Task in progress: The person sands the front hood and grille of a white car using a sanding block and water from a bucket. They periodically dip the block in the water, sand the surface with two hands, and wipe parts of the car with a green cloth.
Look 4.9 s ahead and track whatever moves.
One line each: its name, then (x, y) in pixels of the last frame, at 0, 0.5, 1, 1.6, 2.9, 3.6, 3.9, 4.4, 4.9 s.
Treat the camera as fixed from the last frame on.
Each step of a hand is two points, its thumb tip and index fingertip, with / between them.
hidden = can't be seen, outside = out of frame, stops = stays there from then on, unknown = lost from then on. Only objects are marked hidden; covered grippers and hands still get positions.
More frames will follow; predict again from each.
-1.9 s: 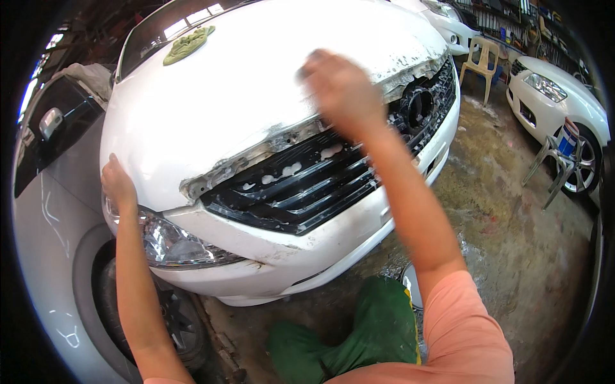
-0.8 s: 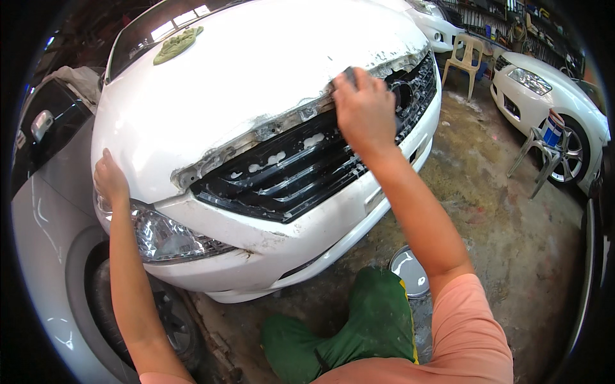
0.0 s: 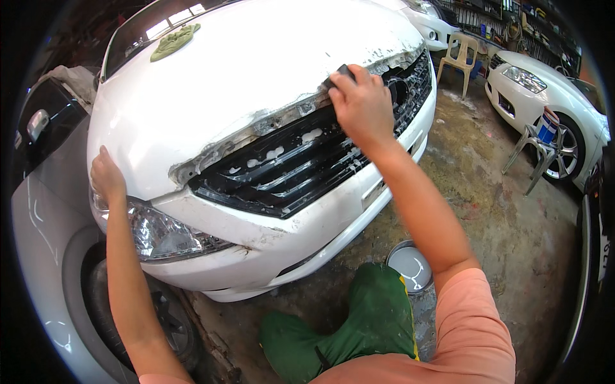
dark gray sandpaper: (339, 76) (337, 74) (331, 78) (415, 277) (352, 260) (307, 300) (317, 298) (311, 294) (321, 297)
black rectangular sanding block: (339, 76) (337, 74) (331, 78) hidden hidden (414, 261) stops
left hand: (103, 146)/(103, 153) (102, 145)/(103, 152) (106, 143)/(107, 150) (110, 142)/(110, 151) (270, 287)/(270, 272) (308, 296)/(312, 293) (308, 298)/(312, 293) (309, 296)/(310, 294) (298, 293)/(307, 292)
right hand: (337, 87)/(341, 77) (337, 84)/(339, 75) (327, 92)/(330, 82) (407, 277)/(415, 274) (356, 251)/(358, 249) (314, 304)/(314, 293) (315, 305)/(319, 291) (312, 297)/(315, 290) (313, 292)/(314, 292)

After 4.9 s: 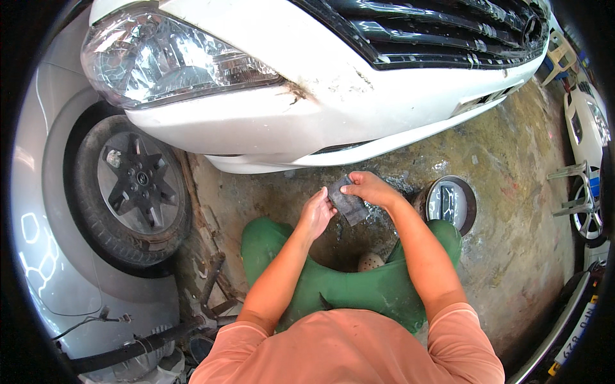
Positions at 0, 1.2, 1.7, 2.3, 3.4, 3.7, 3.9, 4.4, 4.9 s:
dark gray sandpaper: (347, 200) (341, 200) (342, 197) (341, 192) (360, 193) (444, 207) (432, 219) outside outside
left hand: (322, 186)/(332, 188) (332, 196)/(332, 194) (333, 199)/(333, 196) (329, 190)/(330, 194) (334, 195)/(338, 203) (272, 163)/(278, 159) (121, 27)/(131, 19) unknown
right hand: (341, 191)/(341, 191) (351, 201)/(351, 197) (354, 199)/(353, 185) (338, 202)/(346, 195) (368, 203)/(359, 191) (447, 208)/(446, 207) (434, 215)/(433, 214) outside outside

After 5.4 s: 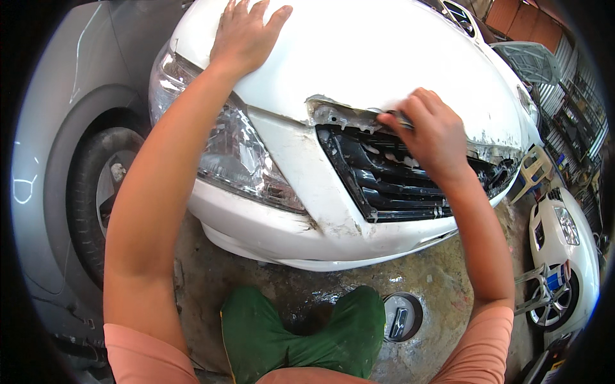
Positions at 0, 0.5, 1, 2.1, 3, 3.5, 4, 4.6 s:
dark gray sandpaper: (401, 118) (334, 94) (356, 109) (313, 132) (329, 139) (379, 160) (285, 292) (259, 291)
left hand: (280, 20)/(268, 2) (278, 25)/(282, 11) (283, 17)/(261, 5) (291, 19)/(266, 2) unknown
right hand: (384, 118)/(406, 115) (332, 104)/(352, 96) (348, 110)/(363, 104) (331, 135)/(321, 113) (342, 143)/(332, 117) (392, 167)/(385, 142) (292, 296)/(285, 280) (266, 303)/(258, 282)

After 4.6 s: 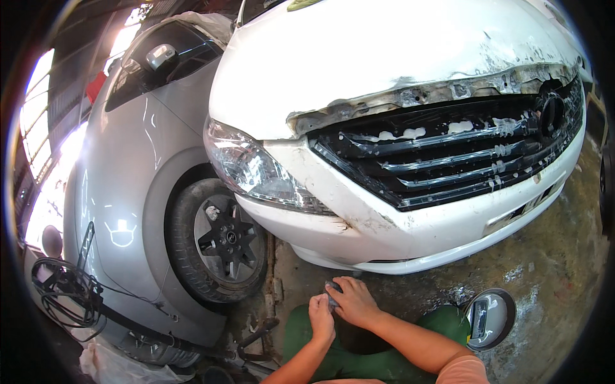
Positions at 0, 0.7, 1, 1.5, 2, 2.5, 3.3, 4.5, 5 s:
dark gray sandpaper: (332, 296) (321, 288) (246, 201) (273, 127) (271, 128) (276, 132) (270, 122) (274, 127) (284, 129)
left hand: (323, 295)/(326, 296) (321, 282)/(323, 275) (243, 194)/(244, 185) (288, 126)/(278, 133) (283, 123)/(270, 128) (291, 130)/(277, 138) (286, 122)/(270, 131) (291, 122)/(281, 130) (297, 125)/(284, 132)
right hand: (337, 306)/(329, 287) (329, 311)/(324, 281) (332, 315)/(322, 299) (339, 310)/(330, 300) stops

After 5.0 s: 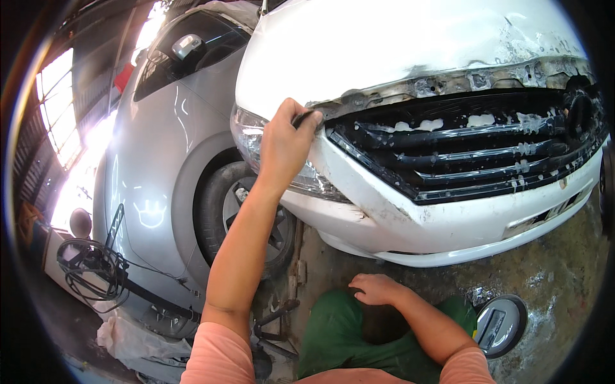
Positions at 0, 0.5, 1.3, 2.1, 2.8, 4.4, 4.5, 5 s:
dark gray sandpaper: (303, 119) (290, 145) (373, 282) (371, 286) (362, 267) (318, 106) (322, 109) (326, 111)
left hand: (315, 115)/(303, 122) (305, 138)/(298, 142) (366, 295)/(353, 274) (375, 292)/(372, 282) (356, 263)/(354, 261) (262, 82)/(244, 82) stops
right hand: (359, 295)/(351, 288) (355, 291)/(351, 280) (378, 274)/(382, 273) (366, 289)/(366, 279) (358, 270)/(362, 258) (322, 106)/(326, 102) (324, 109)/(328, 104) (323, 111)/(331, 103)

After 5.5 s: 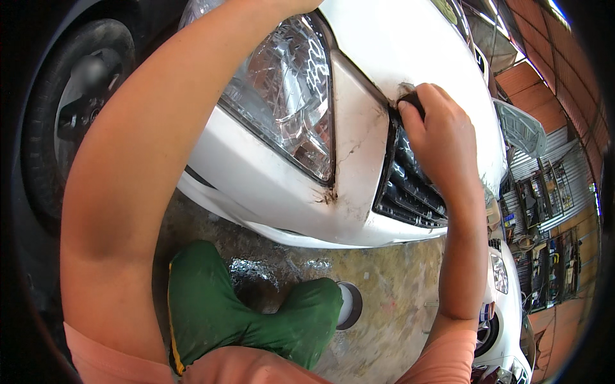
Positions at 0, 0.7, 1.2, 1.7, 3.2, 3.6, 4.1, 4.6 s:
dark gray sandpaper: (411, 102) (422, 107) (403, 97) (445, 141) (422, 120) (433, 131) (463, 158) (446, 136)
right hand: (410, 100)/(421, 105) (420, 105)/(429, 109) (414, 104)/(421, 108) (447, 142)/(449, 139) (428, 126)/(435, 125) (439, 135)/(447, 136) (457, 153)/(463, 153) (442, 136)/(449, 135)

